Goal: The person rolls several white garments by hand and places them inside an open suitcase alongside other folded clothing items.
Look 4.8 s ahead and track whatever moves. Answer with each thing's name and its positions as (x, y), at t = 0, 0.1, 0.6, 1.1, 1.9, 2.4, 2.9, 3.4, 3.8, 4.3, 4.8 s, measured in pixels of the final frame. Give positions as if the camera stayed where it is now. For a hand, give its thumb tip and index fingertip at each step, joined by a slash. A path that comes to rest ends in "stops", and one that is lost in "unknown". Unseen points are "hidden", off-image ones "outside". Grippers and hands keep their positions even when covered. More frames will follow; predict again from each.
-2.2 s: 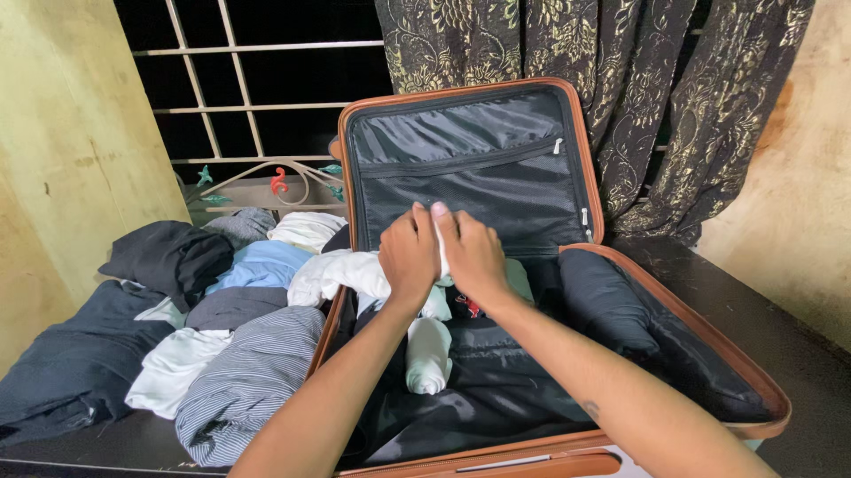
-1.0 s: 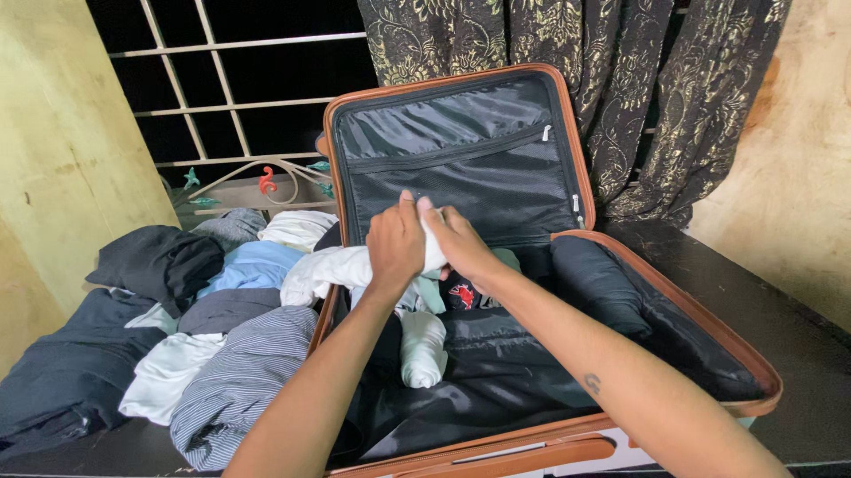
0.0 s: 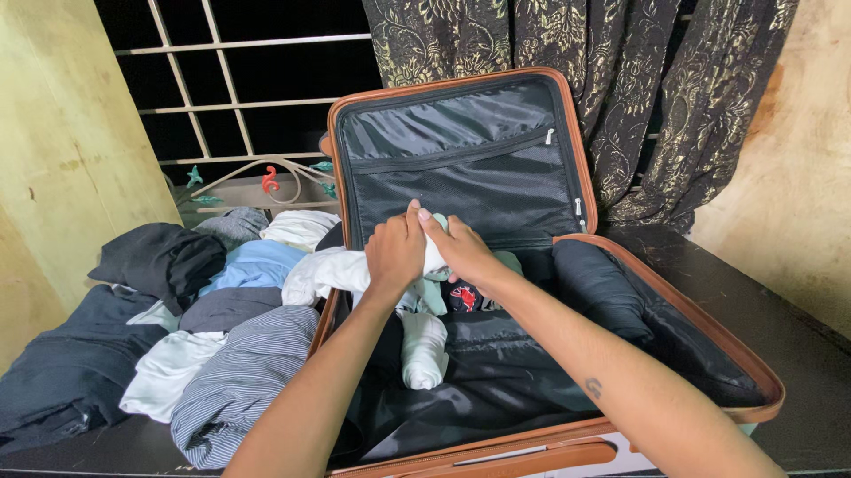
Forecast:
white garment: (425, 252) (426, 252) (431, 249) (439, 248) (426, 241) (432, 236) (439, 236) (416, 225) (423, 224) (423, 230) (422, 233)
left hand: (415, 203)/(417, 221) (415, 205)/(418, 221) (412, 206)/(416, 228) (421, 206)/(439, 215) (406, 196)/(415, 226) (415, 192)/(411, 220) (418, 189)/(434, 210) (386, 176)/(401, 208) (386, 184)/(404, 197) (393, 188)/(413, 196) (395, 192)/(407, 206)
right hand: (425, 213)/(433, 241) (423, 213)/(432, 244) (442, 206)/(431, 227) (452, 209)/(434, 221) (419, 225)/(435, 211) (442, 194)/(455, 192) (458, 193)/(434, 211) (403, 232)/(438, 166) (426, 209)/(441, 191) (443, 200)/(437, 211) (444, 204)/(430, 226)

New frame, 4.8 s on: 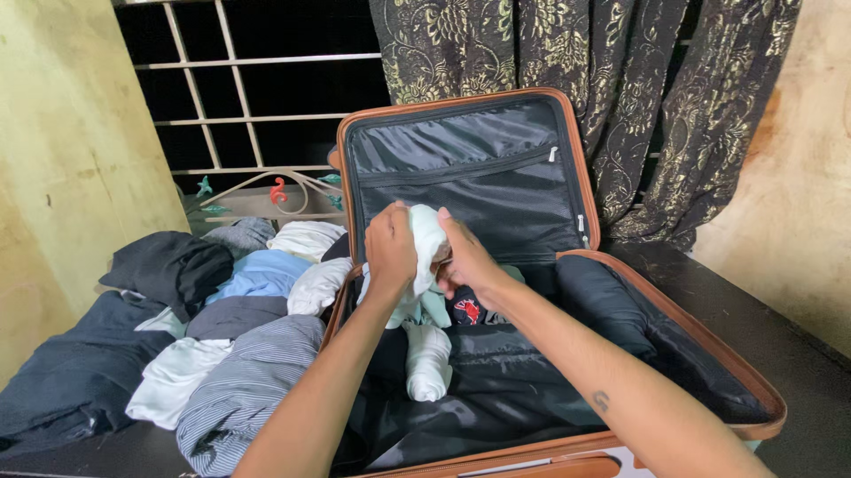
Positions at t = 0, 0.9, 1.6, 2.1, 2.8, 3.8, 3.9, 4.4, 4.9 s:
white garment: (424, 244) (427, 244) (420, 245) (433, 239) (462, 234) (476, 301) (482, 305) (479, 358) (466, 359)
left hand: (399, 203)/(410, 217) (391, 203)/(414, 220) (382, 197)/(395, 223) (412, 207)/(414, 210) (453, 222)/(448, 218) (464, 255)/(460, 288) (472, 260)/(461, 310) (486, 361)/(455, 357) (469, 360)/(441, 346)
right hand: (446, 216)/(432, 237) (454, 214)/(446, 223) (444, 214)/(441, 228) (450, 211)/(441, 230) (481, 190)/(458, 232) (469, 269)/(483, 296) (474, 269)/(484, 292) (475, 329)/(474, 339) (472, 339)/(503, 353)

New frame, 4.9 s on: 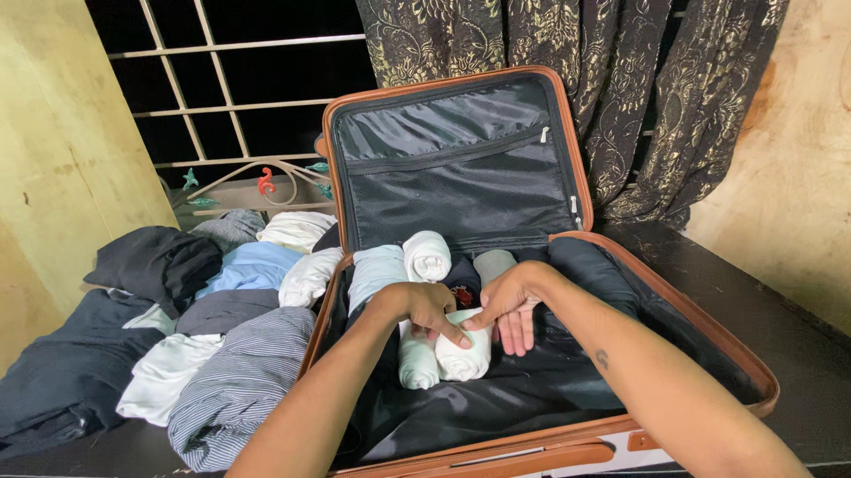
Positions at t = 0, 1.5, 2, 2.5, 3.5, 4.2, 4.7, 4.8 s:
white sleeveless top: (307, 276) (307, 276) (307, 276) (307, 276) (310, 261) (341, 203) (451, 212) (460, 220)
left hand: (465, 349)/(438, 336) (460, 334)/(417, 326) (425, 266)/(419, 268) (336, 247)/(337, 250) (326, 292)/(326, 269) (324, 157)/(339, 157) (444, 205)/(424, 183) (448, 219)/(420, 187)
right hand: (468, 328)/(500, 341) (474, 340)/(491, 323) (428, 273)/(448, 269) (352, 236)/(366, 238) (316, 248)/(324, 248) (354, 201)/(365, 157) (465, 200)/(480, 190) (471, 205)/(478, 199)

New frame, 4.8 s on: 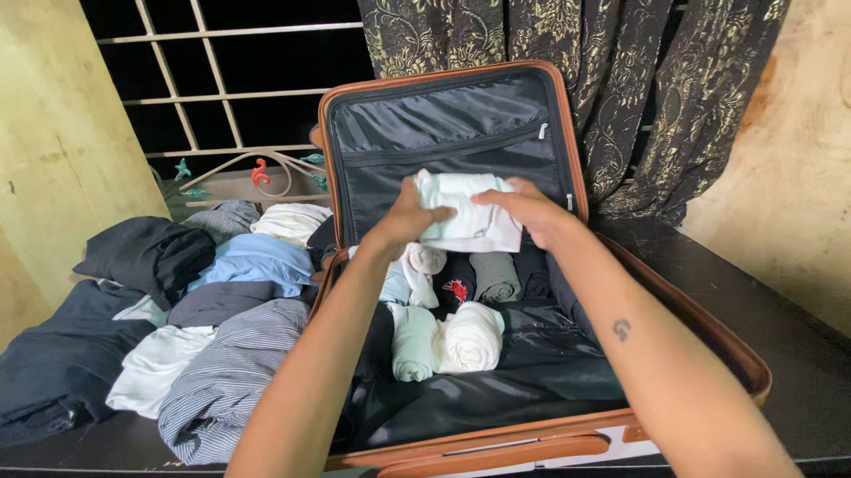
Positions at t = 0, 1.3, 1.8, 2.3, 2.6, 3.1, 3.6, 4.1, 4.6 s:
white sleeveless top: (467, 212) (445, 224) (426, 238) (441, 235) (432, 245) (425, 244) (421, 260) (433, 244) (432, 254)
left hand: (452, 213)/(424, 180) (426, 205)/(425, 221) (370, 213)/(352, 204) (421, 220)/(404, 194) (433, 215)/(418, 189) (428, 215)/(394, 190) (437, 214)/(416, 202) (406, 229)/(396, 213) (412, 217)/(406, 203)
right hand: (476, 199)/(482, 193) (442, 209)/(448, 210) (460, 222)/(464, 221) (459, 199)/(455, 198) (450, 203)/(435, 214) (455, 199)/(458, 213) (430, 239)/(439, 222) (491, 192)/(492, 195) (464, 210)/(462, 209)

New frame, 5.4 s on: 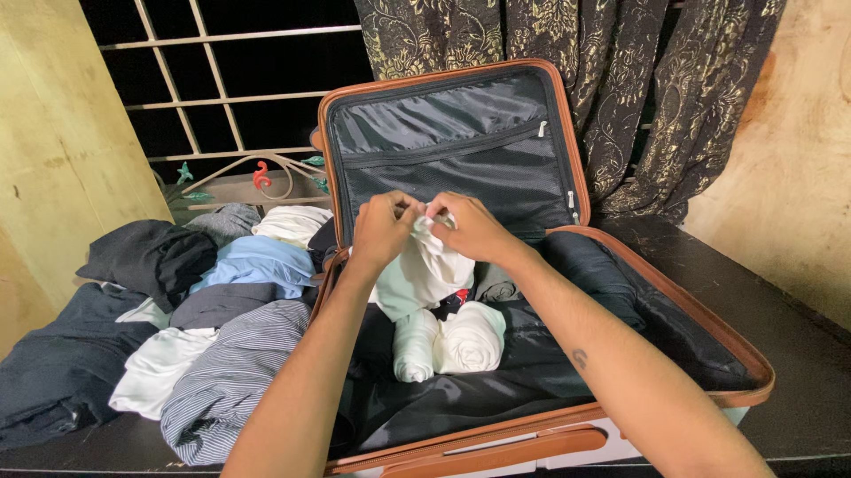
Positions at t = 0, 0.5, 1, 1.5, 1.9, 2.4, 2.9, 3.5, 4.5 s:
white sleeveless top: (422, 266) (423, 261) (419, 258) (412, 245) (435, 220) (418, 170) (456, 182) (430, 174) (431, 143)
left hand: (417, 207)/(417, 206) (403, 209)/(401, 208) (404, 205)/(400, 194) (402, 182)/(396, 174) (409, 140)/(404, 140) (336, 37)/(329, 29) (324, 19)/(308, 18) (294, 23)/(278, 16) outside
right hand: (434, 228)/(434, 217) (470, 229)/(486, 212) (433, 223)/(437, 213) (454, 197)/(448, 194) (471, 131)/(459, 143) (491, 136)/(491, 129) (567, 61)/(576, 57) (590, 30)/(588, 34) outside/(541, 4)

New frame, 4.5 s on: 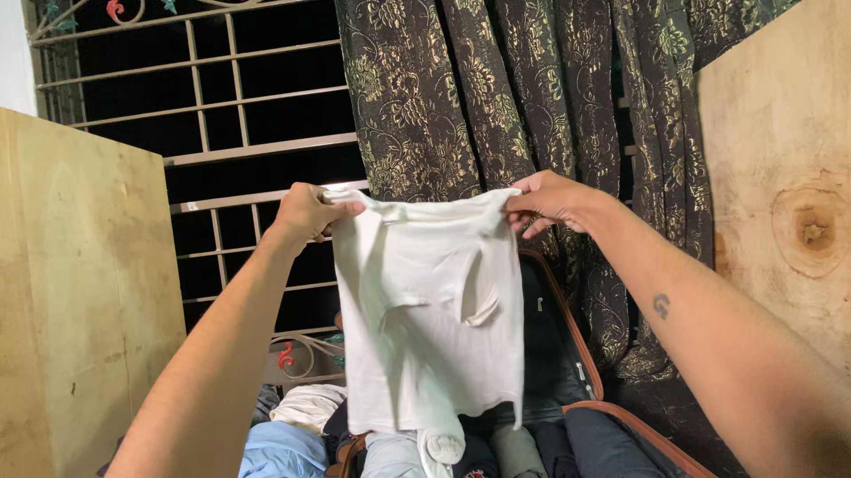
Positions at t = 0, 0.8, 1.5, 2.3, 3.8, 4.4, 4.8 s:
white sleeveless top: (429, 308) (438, 344) (449, 347) (440, 351) (451, 335) (380, 339) (403, 407)
left hand: (352, 210)/(345, 214) (391, 204)/(377, 199) (443, 209)/(433, 212) (416, 214)/(412, 226) (448, 317)/(436, 299) (343, 345)/(355, 315) (363, 440)/(357, 398)
right hand: (503, 208)/(502, 211) (479, 196)/(476, 202) (447, 179)/(443, 203) (450, 228)/(466, 232) (466, 211)/(471, 209) (461, 324)/(466, 304) (450, 379)/(451, 360)

